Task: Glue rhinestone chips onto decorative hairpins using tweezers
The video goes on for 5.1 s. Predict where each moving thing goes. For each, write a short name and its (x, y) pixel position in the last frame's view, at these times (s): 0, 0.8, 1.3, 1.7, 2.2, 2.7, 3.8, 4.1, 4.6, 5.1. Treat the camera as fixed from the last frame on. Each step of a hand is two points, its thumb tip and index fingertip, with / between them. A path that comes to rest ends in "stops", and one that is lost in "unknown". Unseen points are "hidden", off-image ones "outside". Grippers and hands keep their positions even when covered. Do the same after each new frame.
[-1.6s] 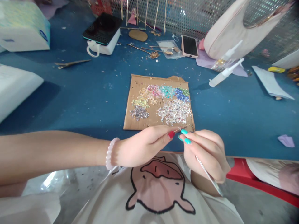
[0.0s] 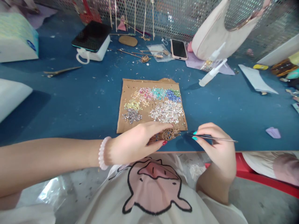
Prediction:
metal tweezers: (210, 138) (202, 136) (207, 138) (211, 139) (206, 136) (204, 139) (207, 141) (207, 142) stops
right hand: (195, 136)/(196, 136) (191, 132)/(187, 128) (192, 132)/(190, 128) (188, 133)/(190, 131) (184, 131)/(183, 132) (182, 134)/(183, 133) (188, 133)/(189, 133) (188, 133)/(190, 134) (186, 133)/(187, 134) (186, 134)/(187, 135)

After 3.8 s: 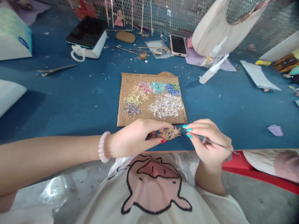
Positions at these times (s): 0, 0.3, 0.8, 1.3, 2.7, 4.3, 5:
metal tweezers: (208, 141) (208, 141) (207, 143) (206, 143) (193, 161) (198, 159) (201, 159)
left hand: (161, 137)/(174, 129) (161, 137)/(174, 127) (161, 137)/(174, 129) (161, 137)/(174, 128) (158, 135)/(171, 134) (162, 139)/(171, 145) (161, 141)/(171, 145)
right hand: (187, 132)/(189, 132) (188, 132)/(189, 133) (186, 132)/(187, 133) (186, 133)/(187, 134) (177, 142)/(179, 140) (179, 142)/(179, 141) (181, 141)/(182, 140)

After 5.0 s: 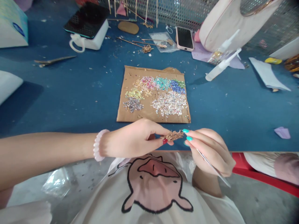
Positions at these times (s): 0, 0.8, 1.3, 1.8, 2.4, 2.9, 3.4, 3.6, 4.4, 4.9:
metal tweezers: (207, 161) (208, 161) (209, 160) (212, 152) (217, 152) (216, 151) (214, 149) (215, 141) (196, 159) (194, 167)
gold ornate hairpin: (172, 136) (172, 138) (171, 138) (171, 139) (173, 143) (175, 143) (176, 143) (171, 138) (167, 136) (108, 152)
left hand: (165, 140)/(174, 145) (164, 141)/(175, 145) (165, 143)/(175, 146) (165, 143)/(174, 147) (164, 143)/(178, 148) (160, 140)/(179, 142) (160, 140)/(177, 143) (157, 137)/(166, 135) (153, 137)/(162, 132) (154, 147)/(165, 138)
right hand: (185, 141)/(187, 140) (185, 143)/(185, 141) (185, 142)/(186, 142) (187, 137)/(188, 139) (190, 144)/(191, 143) (191, 146)/(191, 148) (191, 142)/(191, 145) (191, 135)/(191, 134) (179, 146)/(176, 142) (187, 156)/(179, 146)

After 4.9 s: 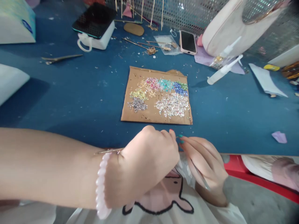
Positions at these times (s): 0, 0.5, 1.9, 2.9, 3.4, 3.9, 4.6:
metal tweezers: (196, 167) (201, 166) (206, 158) (217, 162) (208, 150) (210, 155) (213, 121)
gold ornate hairpin: (112, 151) (110, 157) (174, 144) (182, 139) (177, 130) (175, 134) (175, 134)
left hand: (157, 147)/(168, 139) (157, 147)/(169, 136) (159, 152)/(165, 147) (170, 140)/(170, 138) (170, 127)/(162, 137) (164, 135)/(164, 146) (158, 135)/(164, 144)
right hand: (189, 157)/(182, 146) (184, 150)/(184, 146) (187, 153)/(186, 154) (189, 146)/(188, 146) (192, 136)/(189, 134) (192, 137)/(190, 135) (213, 116)/(203, 112)

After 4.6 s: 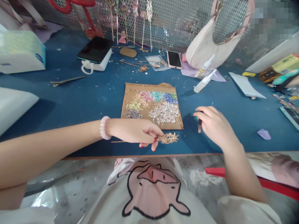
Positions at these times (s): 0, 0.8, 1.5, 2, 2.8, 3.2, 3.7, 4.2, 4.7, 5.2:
metal tweezers: (200, 124) (196, 116) stops
gold ornate hairpin: (167, 138) (166, 138) (155, 160) (161, 148) (163, 141) (159, 140) (159, 138) (163, 137) (165, 134) (160, 135)
white glue bottle: (203, 83) (204, 82) (196, 112) (196, 141) (201, 129) (200, 133) (198, 135) (203, 129) (195, 132) (182, 138)
glue bottle stopper pin with white loop: hidden hidden (229, 92) (229, 124) (228, 112) (232, 119) (220, 115) (236, 113) (228, 118) (167, 131)
left hand: (152, 140)/(158, 148) (155, 138)/(156, 143) (141, 152)/(142, 162) (150, 143)/(150, 152) (148, 139)/(151, 141) (146, 139)/(143, 138) (146, 137)/(142, 139) (153, 137)/(150, 139) (157, 133)/(154, 138) (165, 133)/(167, 127)
right hand: (201, 120)/(193, 117) (197, 86)/(199, 82) (196, 113)/(188, 108) (206, 145)/(192, 137) (208, 128)/(198, 123) (206, 133)/(196, 128) (204, 131)/(193, 129) (212, 127)/(201, 123) (199, 132)/(192, 126) (176, 143)/(180, 136)

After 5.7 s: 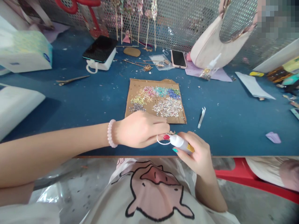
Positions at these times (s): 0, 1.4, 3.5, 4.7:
glue bottle stopper pin with white loop: (163, 139) (162, 118) (116, 84) hidden
left hand: (169, 136)/(161, 137) (167, 118)/(153, 129) (116, 89)/(104, 92) unknown
right hand: (175, 147)/(176, 139) (178, 144)/(180, 136) stops

